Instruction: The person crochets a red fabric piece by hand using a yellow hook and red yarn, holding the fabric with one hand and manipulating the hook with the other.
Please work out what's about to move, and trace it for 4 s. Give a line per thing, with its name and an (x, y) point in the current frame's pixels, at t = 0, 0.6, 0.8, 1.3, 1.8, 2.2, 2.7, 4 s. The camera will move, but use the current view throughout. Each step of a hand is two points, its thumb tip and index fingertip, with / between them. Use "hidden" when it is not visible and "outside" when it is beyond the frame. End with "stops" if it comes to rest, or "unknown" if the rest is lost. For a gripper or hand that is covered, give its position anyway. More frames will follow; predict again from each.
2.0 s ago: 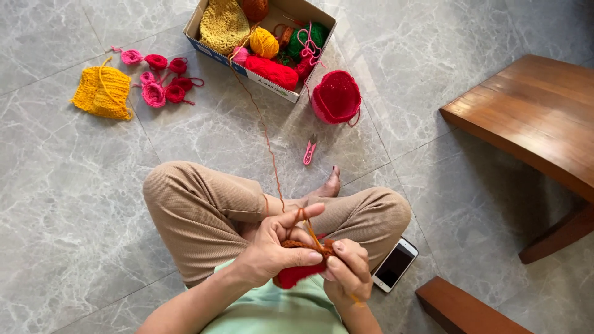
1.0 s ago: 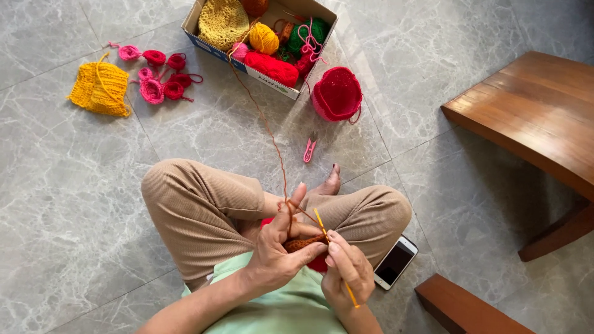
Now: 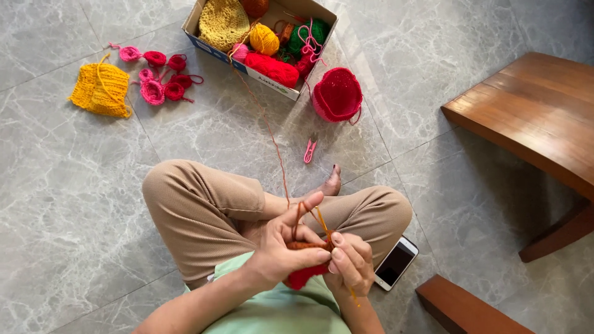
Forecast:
yellow crochet hook: (337, 255) (370, 252) (362, 238) (365, 239) (339, 234) (305, 204) (318, 214) (354, 234)
red and brown crochet piece: (306, 265) (294, 265) (311, 258) (331, 259) (297, 213) (251, 225) (297, 234) (320, 261)
left hand: (322, 258)/(320, 199) (298, 259)/(326, 222) (323, 246)/(330, 198) (297, 221)/(306, 187) (277, 190)/(254, 131) (221, 207)/(247, 159) (272, 171)/(270, 177) (308, 236)/(320, 176)
right hand: (332, 260)/(334, 255) (389, 255)/(372, 250) (380, 242)/(362, 236) (384, 237)/(366, 236) (318, 227)/(317, 217) (310, 200)/(302, 204) (328, 211)/(318, 211) (371, 228)/(357, 230)

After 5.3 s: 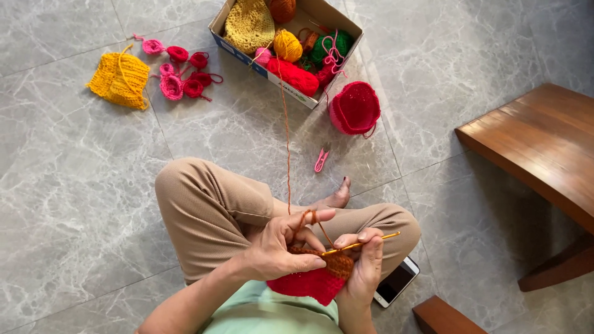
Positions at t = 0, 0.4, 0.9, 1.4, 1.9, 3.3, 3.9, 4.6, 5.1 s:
yellow crochet hook: (360, 244) (368, 253) (343, 263) (373, 253) (343, 256) (339, 258) (371, 263) (373, 272) (363, 262)
red and brown crochet piece: (314, 276) (307, 274) (296, 276) (301, 269) (300, 268) (296, 274) (295, 268) (297, 280) (322, 265)
left hand: (318, 267)/(332, 214) (309, 261)/(329, 221) (325, 260)/(336, 214) (316, 253)/(301, 238) (327, 249)/(310, 187) (324, 258)/(317, 194) (310, 257)/(326, 197) (307, 273)/(335, 216) (325, 265)/(326, 195)
right hand: (379, 242)/(363, 241) (385, 254)/(368, 251) (337, 269)/(341, 262) (390, 256)/(374, 250) (335, 250)/(336, 244) (333, 266)/(335, 255) (385, 268)/(371, 259) (387, 281)/(372, 269) (370, 271)/(361, 257)

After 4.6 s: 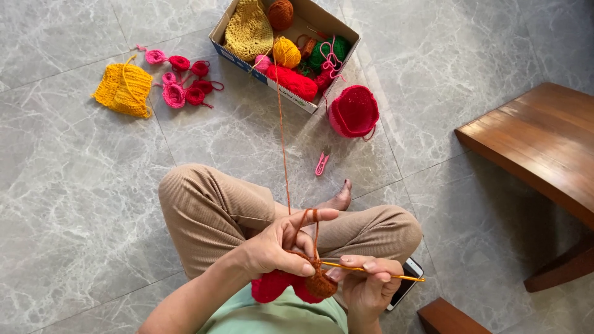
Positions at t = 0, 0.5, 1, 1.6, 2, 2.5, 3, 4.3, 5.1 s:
yellow crochet hook: (373, 272) (362, 262) (357, 250) (367, 261) (370, 274) (347, 277) (367, 266) (347, 268) (374, 263)
red and brown crochet piece: (297, 281) (321, 265) (312, 271) (310, 268) (314, 267) (309, 274) (320, 266) (317, 261) (306, 265)
left hand: (307, 273)/(333, 216) (324, 265)/(324, 196) (316, 262)/(326, 210) (308, 263)/(324, 218) (310, 263)/(308, 258) (322, 271)/(331, 216) (327, 263)/(336, 233) (337, 264)/(337, 249) (317, 260)/(325, 193)
right hand: (387, 280)/(371, 268) (370, 270)/(360, 256) (373, 258)/(358, 246) (379, 264)/(365, 256) (374, 278)/(365, 266) (350, 292)/(347, 274) (382, 274)/(368, 263) (342, 261)/(343, 258) (392, 268)/(373, 261)

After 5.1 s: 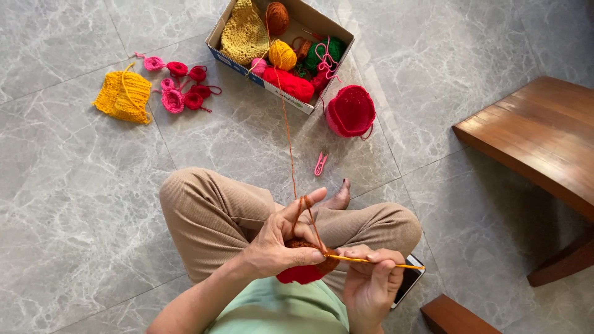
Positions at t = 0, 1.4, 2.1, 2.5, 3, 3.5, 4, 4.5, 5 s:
yellow crochet hook: (374, 262) (372, 270) (355, 270) (360, 246) (366, 275) (350, 273) (369, 259) (343, 268) (377, 273)
left hand: (317, 259)/(323, 192) (309, 265)/(331, 217) (322, 261)/(328, 211) (310, 264)/(326, 227) (309, 251)/(324, 225) (322, 266)/(334, 215) (318, 254)/(323, 197) (329, 263)/(317, 192) (314, 253)/(320, 200)
right hand: (392, 266)/(372, 259) (390, 280)/(371, 267) (357, 282)/(357, 267) (378, 246)/(362, 245) (362, 279)/(360, 265) (353, 288)/(349, 271) (384, 265)/(369, 255) (335, 269)/(340, 263) (387, 282)/(376, 268)

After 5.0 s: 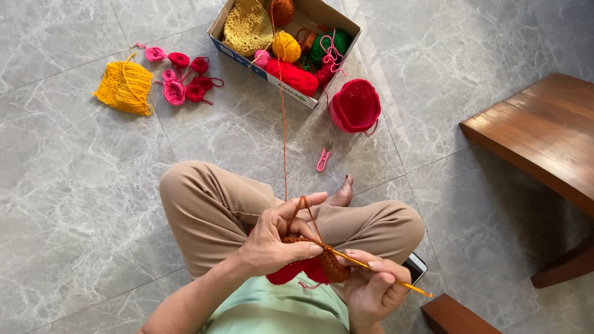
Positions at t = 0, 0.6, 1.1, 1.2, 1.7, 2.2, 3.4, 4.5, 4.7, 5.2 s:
yellow crochet hook: (379, 272) (348, 267) (339, 260) (345, 262) (375, 274) (368, 264) (341, 265) (362, 256) (356, 268) (373, 274)
red and brown crochet piece: (309, 265) (305, 272) (306, 261) (306, 266) (296, 273) (318, 263) (304, 270) (326, 268) (318, 266) (311, 264)
left hand: (315, 251)/(323, 197) (324, 264)/(330, 200) (326, 261)/(323, 197) (323, 260)/(326, 201) (303, 263)/(329, 222) (314, 260)/(327, 218) (326, 259)/(331, 207) (327, 278)/(331, 199) (334, 258)/(329, 199) (315, 256)/(327, 216)
right hand: (389, 282)/(378, 267) (346, 279)/(346, 265) (331, 264)/(335, 257) (343, 278)/(342, 260) (389, 285)/(373, 271) (369, 267)/(363, 256) (336, 263)/(336, 258) (375, 262)/(360, 253) (356, 277)/(352, 261) (373, 283)/(370, 266)

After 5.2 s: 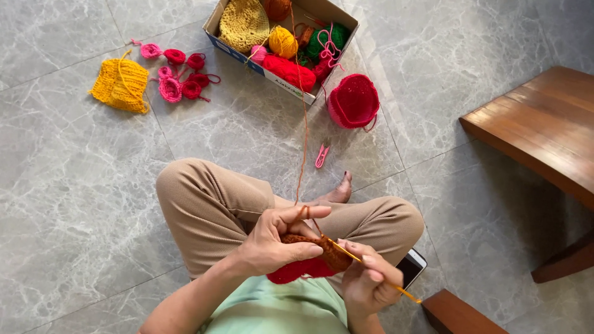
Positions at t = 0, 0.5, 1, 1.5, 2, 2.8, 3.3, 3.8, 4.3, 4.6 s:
yellow crochet hook: (373, 270) (361, 256) (364, 273) (365, 273) (367, 260) (371, 275) (376, 269) (367, 263) (361, 241) (367, 244)
red and brown crochet piece: (311, 260) (318, 267) (331, 281) (329, 279) (330, 271) (310, 260) (299, 272) (317, 256) (314, 269) (311, 265)
left hand: (314, 253)/(326, 212) (333, 269)/(348, 226) (273, 279)/(316, 197) (294, 232)/(328, 193) (335, 287)/(340, 196) (319, 258)/(326, 199) (308, 269)/(332, 229) (319, 260)/(331, 219) (316, 262)/(332, 228) (312, 259)/(330, 236)
right hand: (373, 279)/(370, 262) (368, 260)/(359, 252) (381, 273)/(364, 270) (385, 272)/(365, 271) (383, 267)/(367, 256) (375, 283)/(368, 268) (392, 276)/(375, 266) (366, 262)/(362, 251) (378, 243)/(364, 239) (386, 243)/(368, 242)

